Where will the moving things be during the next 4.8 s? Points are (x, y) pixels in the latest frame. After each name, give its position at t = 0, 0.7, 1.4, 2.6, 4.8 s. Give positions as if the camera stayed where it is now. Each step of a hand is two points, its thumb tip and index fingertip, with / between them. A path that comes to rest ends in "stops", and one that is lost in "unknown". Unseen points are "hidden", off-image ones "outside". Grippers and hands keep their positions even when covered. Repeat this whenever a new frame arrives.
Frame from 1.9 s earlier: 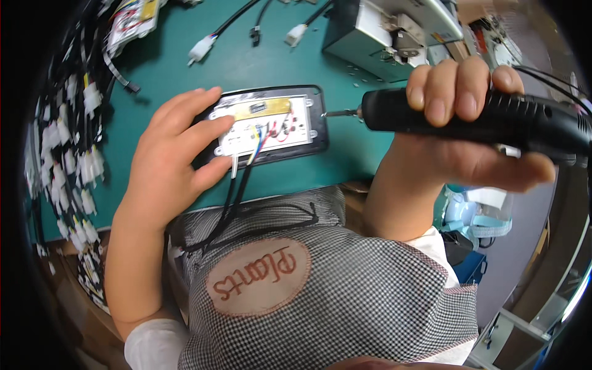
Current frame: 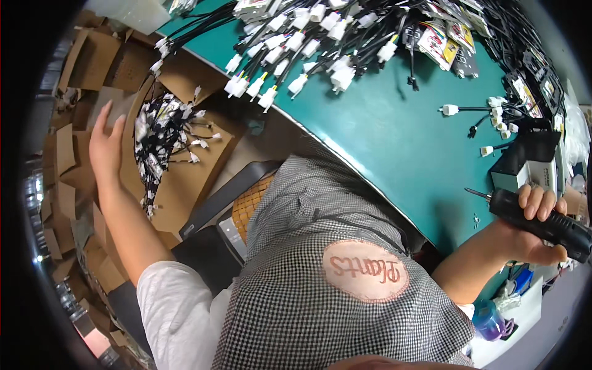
black electric screwdriver: (541, 222) (548, 226) (554, 226) (544, 231) (544, 219)
black plastic frame: hidden hidden (481, 29) (429, 177) (429, 177)
left hand: (119, 117)/(109, 102) (489, 60)/(492, 45) (472, 32)/(472, 24) (442, 105)/(473, 94) unknown
right hand: (557, 269)/(560, 204) (546, 268)/(545, 201) (555, 255)/(543, 196) (557, 266)/(559, 210) (560, 248)/(560, 206)

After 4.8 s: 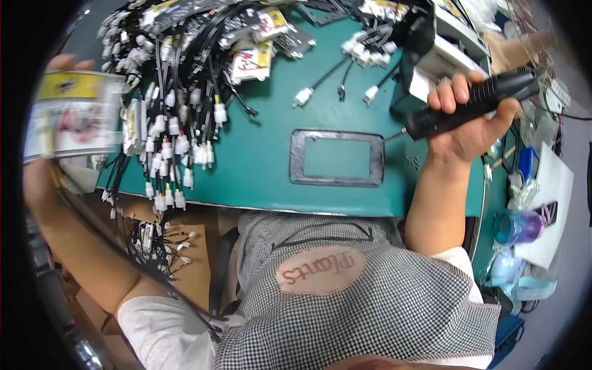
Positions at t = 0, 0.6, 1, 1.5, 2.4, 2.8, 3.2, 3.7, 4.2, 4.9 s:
black electric screwdriver: (472, 104) (485, 108) (483, 108) (482, 108) (520, 123) (521, 125) (515, 114) (517, 123) (501, 126) (467, 134)
black plastic frame: (337, 158) (337, 158) (337, 158) (337, 158) (350, 159) stops
white display board with cables: (74, 115) (325, 155) (326, 150) (344, 158) (354, 156) stops
right hand: (520, 113)/(477, 75) (535, 123)/(496, 83) (529, 116)/(493, 82) (532, 117)/(494, 83) (562, 172)/(532, 95) (575, 173)/(538, 97) (570, 153)/(528, 90) (575, 166)/(535, 96) (562, 178)/(509, 96) (445, 184)/(422, 101)

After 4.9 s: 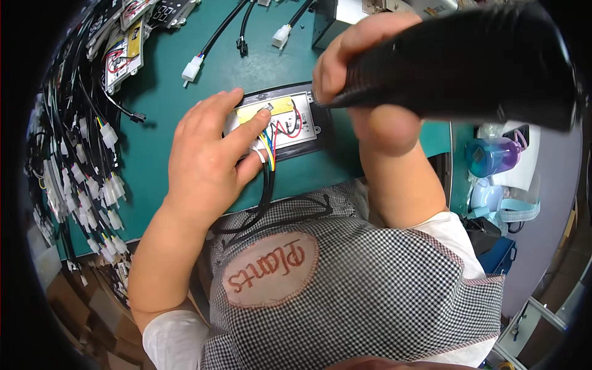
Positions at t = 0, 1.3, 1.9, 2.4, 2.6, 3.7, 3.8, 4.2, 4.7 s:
black electric screwdriver: (453, 69) (486, 144) (483, 160) (476, 124) (460, 88) (522, 48) (521, 41) (470, 123) (439, 141)
black plastic frame: (278, 122) (259, 127) (259, 127) (269, 127) (271, 123) (274, 123) (275, 123) (276, 124) (270, 128)
white display board with cables: (275, 122) (254, 130) (254, 130) (266, 129) (268, 123) (273, 123) (274, 123) (273, 124) (268, 128)
left hand: (242, 153)/(263, 115) (301, 148)/(299, 130) (304, 162)/(312, 172) (257, 149)/(256, 118) (238, 155)/(242, 124) stops
right hand: (425, 163)/(357, 23) (546, 242)/(553, 124) (550, 237)/(552, 142) (524, 219)/(498, 74) (508, 174)/(441, 43) unknown

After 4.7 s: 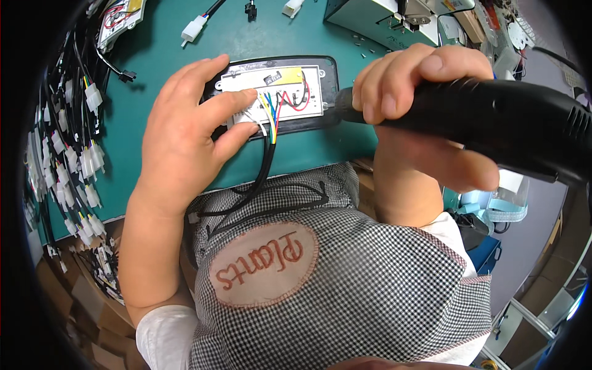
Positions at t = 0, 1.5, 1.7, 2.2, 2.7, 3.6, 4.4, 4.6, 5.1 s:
black electric screwdriver: (467, 116) (396, 122) (352, 88) (322, 90) (332, 156) (465, 49) (469, 34) (474, 27) (489, 31)
black plastic frame: (272, 97) (265, 94) (260, 95) (254, 92) (260, 90) hidden hidden hidden hidden
white display board with cables: (271, 95) (257, 96) (249, 98) (241, 96) (247, 95) hidden hidden hidden hidden
left hand: (236, 125)/(244, 93) (237, 125)/(241, 60) (241, 124)/(242, 61) (245, 123)/(242, 63) (249, 127)/(246, 66) (100, 317)/(83, 311) outside outside unknown
right hand: (490, 219)/(436, 52) (472, 260)/(379, 4) (462, 238)/outside (440, 255)/(257, 3) (365, 283)/(233, 85) (556, 141)/(491, 4) (510, 105)/outside (504, 95)/outside (528, 85)/outside

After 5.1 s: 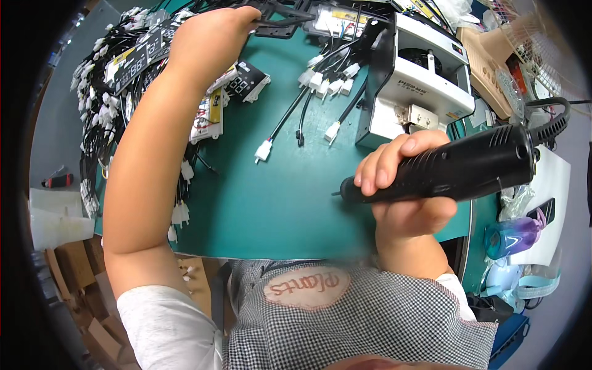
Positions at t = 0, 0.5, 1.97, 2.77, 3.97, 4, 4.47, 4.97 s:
black electric screwdriver: (444, 171) (444, 176) (431, 163) (477, 216) (514, 168) (512, 168) (452, 192) (424, 186)
black plastic frame: (276, 18) (284, 188) (311, 214) (311, 214) (322, 200) stops
white display board with cables: hidden hidden hidden (291, 206) (319, 199) stops
left hand: (240, 30)/(250, 18) (266, 153)/(276, 132) unknown
right hand: (460, 219)/(403, 138) (507, 212)/(444, 141) (488, 204)/(425, 137) (518, 273)/(496, 193) (544, 225)/(523, 136) (547, 225)/(522, 133) (512, 258)/(453, 146) (437, 262)/(404, 147)

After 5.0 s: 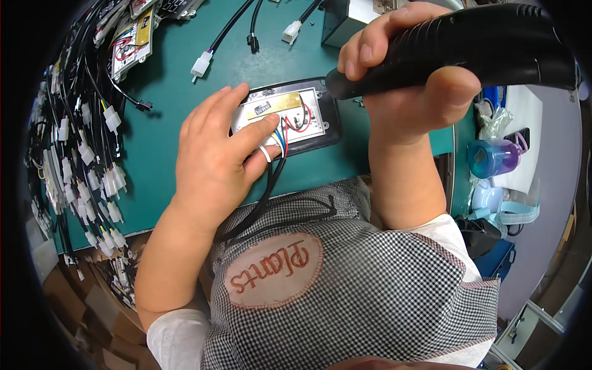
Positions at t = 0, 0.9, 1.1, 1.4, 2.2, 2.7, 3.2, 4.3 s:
black electric screwdriver: (458, 49) (516, 74) (533, 62) (518, 40) (460, 129) (496, 118) (518, 53) (394, 144)
left hand: (261, 152)/(271, 117) (265, 152)/(268, 121) (259, 151)/(269, 117) (260, 152)/(269, 118) (263, 150)/(271, 118) (265, 150)/(269, 118) (260, 154)/(267, 119) (245, 151)/(240, 99)
right hand: (503, 147)/(410, 16) (552, 134)/(498, 32) (571, 122)/(533, 37) unknown

